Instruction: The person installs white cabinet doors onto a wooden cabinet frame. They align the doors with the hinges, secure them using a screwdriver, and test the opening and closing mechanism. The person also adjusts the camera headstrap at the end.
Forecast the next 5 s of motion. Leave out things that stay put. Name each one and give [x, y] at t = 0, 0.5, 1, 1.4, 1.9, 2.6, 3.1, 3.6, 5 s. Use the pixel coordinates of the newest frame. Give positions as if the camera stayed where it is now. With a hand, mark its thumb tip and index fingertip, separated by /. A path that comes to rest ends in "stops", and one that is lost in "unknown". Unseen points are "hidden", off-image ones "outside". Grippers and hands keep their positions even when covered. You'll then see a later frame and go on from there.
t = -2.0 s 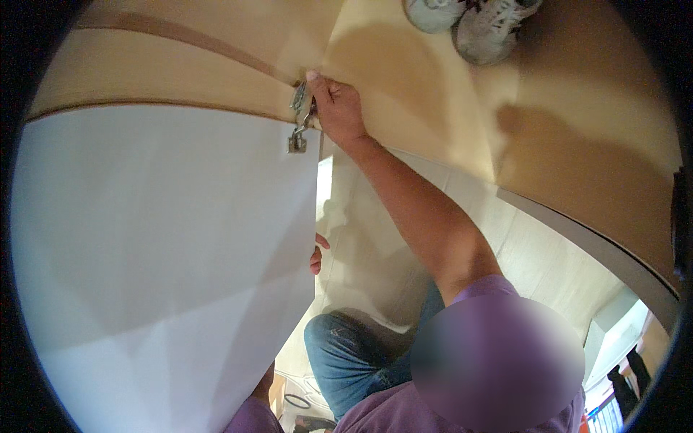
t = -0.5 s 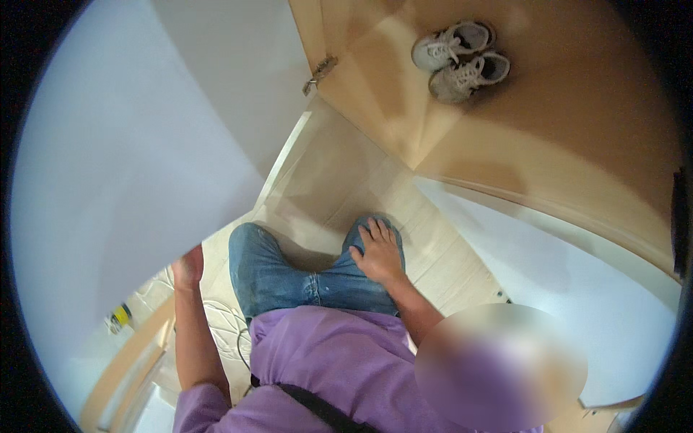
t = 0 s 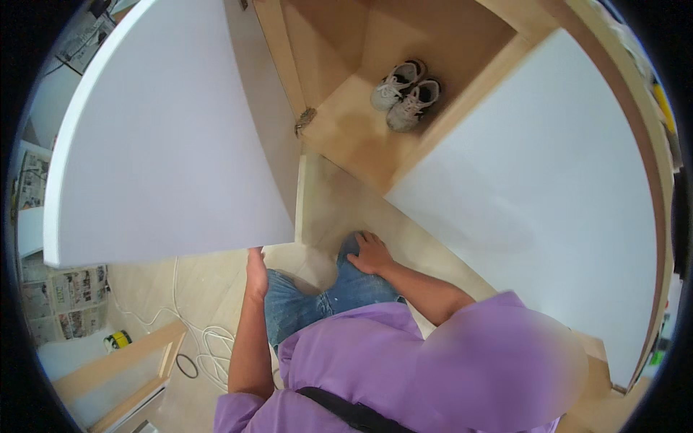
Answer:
white cabinet door: [195, 141] [343, 82] stops
left hand: [252, 242]/[255, 233] [281, 300]/[267, 286] [281, 296]/[268, 283] [281, 296]/[267, 284] [282, 295]/[269, 283] [280, 292]/[268, 280] stops
right hand: [351, 256]/[360, 232] [360, 268]/[374, 247] stops

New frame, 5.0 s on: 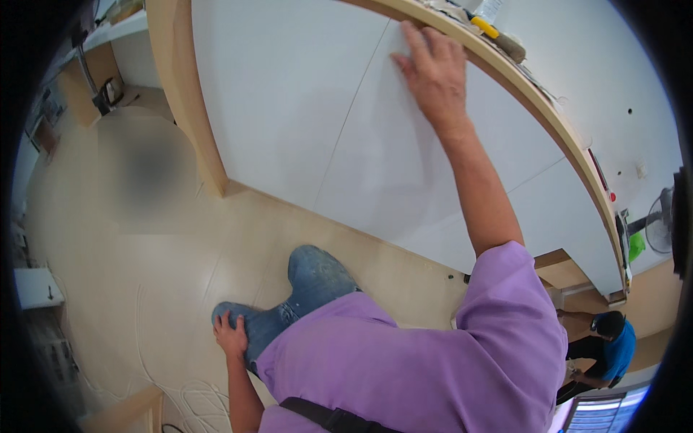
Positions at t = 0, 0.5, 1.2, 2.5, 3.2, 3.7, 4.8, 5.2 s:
left hand: [241, 318]/[227, 312] [237, 316]/[225, 309] [235, 313]/[223, 307] [177, 281]/[167, 273] [144, 193]/[146, 207] outside unknown
right hand: [405, 53]/[410, 26] [361, 67]/[358, 35] [500, 120]/[525, 105] [228, 228]/[230, 186] [251, 194]/[273, 206] [191, 204]/[222, 210] [117, 350]/[125, 336] [136, 334]/[139, 332]

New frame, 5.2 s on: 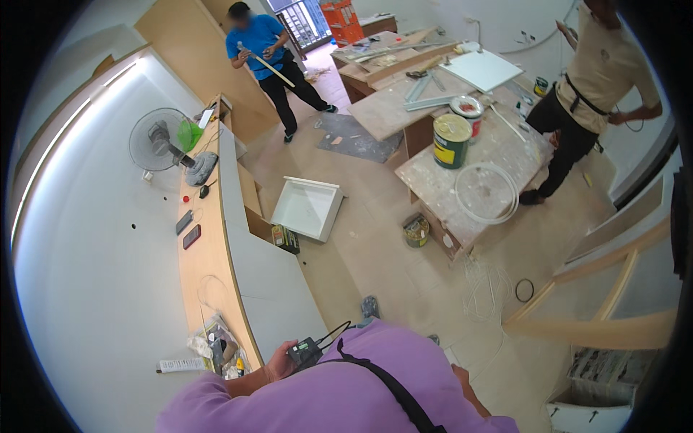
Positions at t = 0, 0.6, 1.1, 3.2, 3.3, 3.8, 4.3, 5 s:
black electronic box with cable: [304, 353] [268, 326] [264, 319] [231, 193] [234, 205] [234, 190] [217, 199] [208, 231]
left hand: [297, 341]/[315, 347] [259, 317]/[276, 318] [252, 309]/[270, 305] [262, 242]/[261, 234] [256, 250]/[252, 243] [238, 250]/[236, 254] [211, 241]/[210, 247] [213, 250]/[214, 262]
right hand: [447, 366]/[449, 366] [430, 322]/[433, 324] [405, 261]/[407, 266] [237, 180]/[229, 181] [240, 187]/[234, 187] [238, 175]/[227, 174] [219, 188]/[211, 181] [223, 213]/[204, 211]

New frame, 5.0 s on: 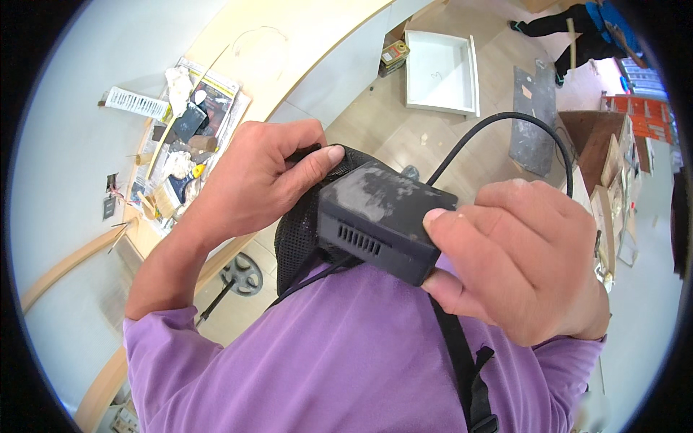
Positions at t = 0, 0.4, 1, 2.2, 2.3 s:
black electronic box with cable: [384, 222] [344, 240] [354, 218] [310, 238] [306, 238]
left hand: [333, 152]/[309, 168] [346, 160]/[312, 172] [271, 224]/[270, 215] [225, 224]/[238, 246] [213, 207]/[222, 230]
right hand: [446, 271]/[450, 219] [414, 277]/[406, 230] [402, 239]/[426, 211] [332, 256]/[355, 219] [321, 258]/[346, 225]

